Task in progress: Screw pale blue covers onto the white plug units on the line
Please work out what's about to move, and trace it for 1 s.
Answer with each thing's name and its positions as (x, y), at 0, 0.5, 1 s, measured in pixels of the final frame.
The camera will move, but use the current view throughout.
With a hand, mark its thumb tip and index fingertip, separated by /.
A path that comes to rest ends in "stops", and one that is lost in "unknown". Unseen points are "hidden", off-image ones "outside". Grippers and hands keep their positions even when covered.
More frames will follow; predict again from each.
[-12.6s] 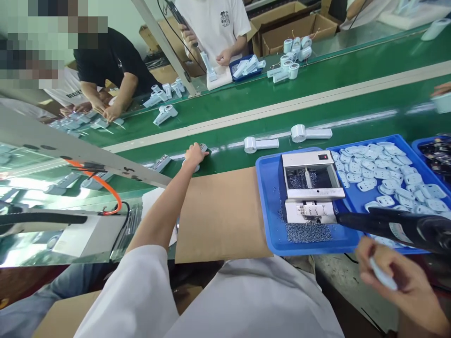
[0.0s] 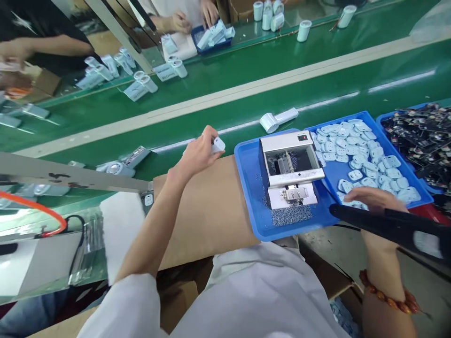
white plug unit: (217, 146) (223, 132) (222, 131)
white plug unit: (128, 162) (128, 162) (137, 157)
left hand: (222, 154)/(218, 142) (223, 132)/(223, 124) (165, 138)/(156, 135)

